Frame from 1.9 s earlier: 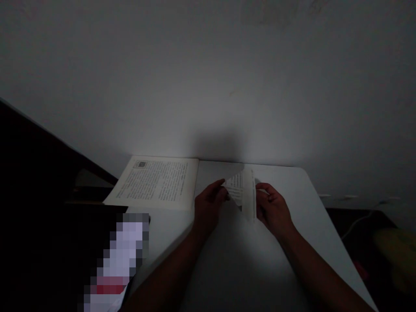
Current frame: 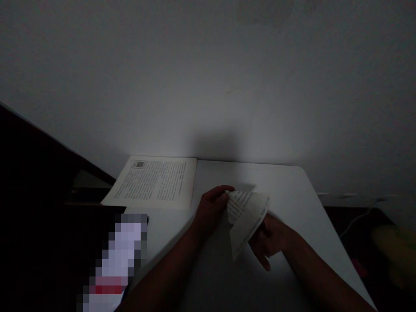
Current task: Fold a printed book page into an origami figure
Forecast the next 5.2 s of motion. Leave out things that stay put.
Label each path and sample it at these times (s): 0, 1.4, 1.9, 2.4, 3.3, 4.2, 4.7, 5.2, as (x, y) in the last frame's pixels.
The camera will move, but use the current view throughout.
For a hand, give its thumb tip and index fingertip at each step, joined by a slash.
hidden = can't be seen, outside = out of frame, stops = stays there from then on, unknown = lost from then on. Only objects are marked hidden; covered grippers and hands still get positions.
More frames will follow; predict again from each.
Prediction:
folded printed book page: (246, 217) (245, 221) (222, 188) (227, 190) (223, 188) (223, 188) (225, 189) (230, 194)
left hand: (228, 196)/(232, 191) (235, 197)/(237, 198) (204, 178)/(210, 181) (207, 179)/(211, 183) (228, 195)/(224, 185) (230, 194)/(228, 187) (231, 196)/(227, 190) (236, 200)/(234, 196)
right hand: (255, 258)/(247, 244) (248, 261)/(236, 250) (248, 209)/(253, 202) (236, 220)/(246, 185) (242, 205)/(243, 193) (245, 203)/(240, 198) (245, 201)/(242, 201) (248, 199)/(249, 201)

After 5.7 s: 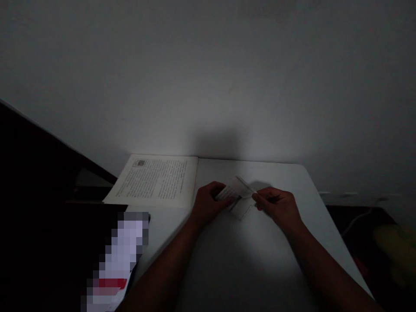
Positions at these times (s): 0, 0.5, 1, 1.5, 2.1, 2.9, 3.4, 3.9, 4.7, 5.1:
folded printed book page: (238, 196) (238, 197) (239, 220) (237, 232) (229, 237) (233, 235) (230, 236) (233, 238) (231, 230) (240, 210)
left hand: (235, 201)/(228, 192) (235, 201)/(228, 188) (222, 212)/(231, 199) (234, 210)/(235, 211) (226, 195)/(244, 197) (228, 190)/(243, 200) (228, 193)/(237, 205) (228, 194)/(240, 204) (225, 185)/(237, 196) (238, 206)/(238, 194)
right hand: (253, 195)/(255, 198) (253, 197)/(257, 199) (253, 211)/(256, 213) (250, 219)/(253, 220) (239, 220)/(243, 221) (239, 220)/(243, 221) (241, 221)/(246, 222) (239, 223)/(245, 224) (243, 218)/(248, 219) (255, 208)/(260, 212)

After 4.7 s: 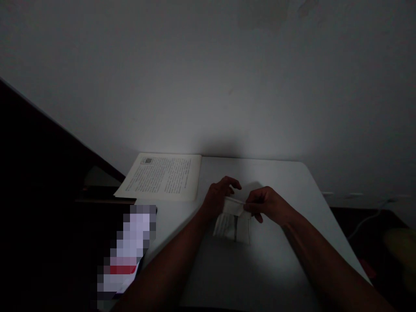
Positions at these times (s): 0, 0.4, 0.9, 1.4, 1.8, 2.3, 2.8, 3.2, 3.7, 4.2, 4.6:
folded printed book page: (233, 220) (242, 202) (241, 201) (242, 203) (242, 204) (241, 208) (240, 207) (239, 208) (240, 210) (240, 214) (237, 217)
left hand: (227, 178)/(239, 190) (240, 197)/(240, 188) (239, 194)/(236, 199) (238, 190)/(237, 193) (236, 188)/(237, 194) (234, 187)/(231, 196) (234, 189)/(231, 192) (231, 189)/(229, 192) (233, 191)/(229, 194) (241, 201)/(239, 199) (245, 213)/(238, 212)
right hand: (245, 209)/(249, 211) (256, 200)/(260, 204) (255, 200)/(257, 204) (255, 202)/(259, 205) (256, 200)/(260, 204) (253, 201)/(258, 205) (255, 203)/(260, 205) (253, 205)/(257, 207) (254, 206)/(259, 207) (254, 208)/(259, 210) (251, 212)/(256, 212)

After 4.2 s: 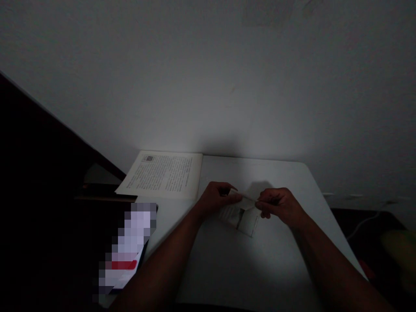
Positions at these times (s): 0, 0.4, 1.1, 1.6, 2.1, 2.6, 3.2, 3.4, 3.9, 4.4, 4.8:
folded printed book page: (241, 212) (237, 215) (239, 209) (243, 202) (247, 198) (253, 192) (252, 194) (250, 194) (256, 192) (254, 210) (232, 180)
left hand: (242, 199)/(240, 197) (246, 211)/(239, 210) (244, 203)/(237, 203) (245, 199)/(241, 194) (245, 197)/(241, 192) (240, 194)/(235, 201) (245, 198)/(239, 209) (245, 197)/(239, 208) (240, 199)/(243, 178) (252, 206)/(253, 202) (246, 189)/(240, 184)
right hand: (255, 206)/(260, 208) (252, 210)/(257, 211) (255, 199)/(250, 201) (255, 193)/(259, 205) (259, 190)/(262, 198) (267, 186)/(269, 196) (268, 187)/(269, 193) (265, 187)/(266, 194) (269, 183)/(273, 189) (256, 193)/(257, 201) (249, 190)/(248, 190)

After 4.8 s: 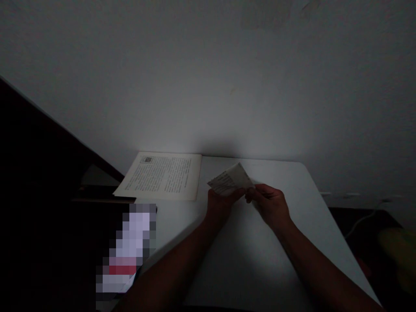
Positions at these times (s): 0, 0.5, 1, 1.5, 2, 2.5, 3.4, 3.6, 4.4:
folded printed book page: (232, 181) (240, 198) (243, 206) (243, 222) (243, 222) (243, 222) (242, 227) (241, 233) (240, 228)
left hand: (245, 190)/(240, 184) (240, 201)/(237, 192) (241, 207)/(239, 181) (245, 194)/(242, 201) (236, 188)/(240, 199) (245, 196)/(241, 202) (244, 199)/(241, 216) (252, 207)/(255, 208) (239, 192)/(248, 205)
right hand: (249, 191)/(247, 191) (255, 200)/(260, 206) (258, 202)/(263, 208) (256, 211)/(261, 215) (256, 212)/(262, 215) (256, 213)/(261, 215) (252, 213)/(258, 215) (249, 215)/(255, 217) (250, 216)/(257, 217)

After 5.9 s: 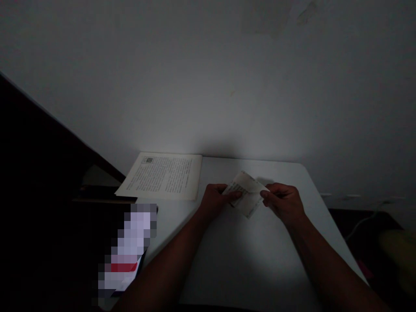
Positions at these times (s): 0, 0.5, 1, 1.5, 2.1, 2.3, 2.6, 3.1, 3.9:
folded printed book page: (246, 192) (250, 192) (249, 198) (247, 200) (243, 203) (242, 205) (243, 203) (243, 203) (240, 206)
left hand: (242, 193)/(239, 195) (238, 189)/(238, 195) (238, 192)/(238, 196) (237, 191)/(236, 192) (241, 197)/(239, 195) (240, 195)/(236, 198) (239, 191)/(236, 199) (238, 189)/(234, 199) (236, 187)/(234, 190)
right hand: (261, 194)/(265, 198) (265, 194)/(269, 200) (264, 197)/(269, 204) (262, 197)/(268, 206) (257, 202)/(263, 208) (257, 201)/(263, 208) (258, 200)/(266, 209) (258, 200)/(265, 207) (256, 202)/(262, 208)

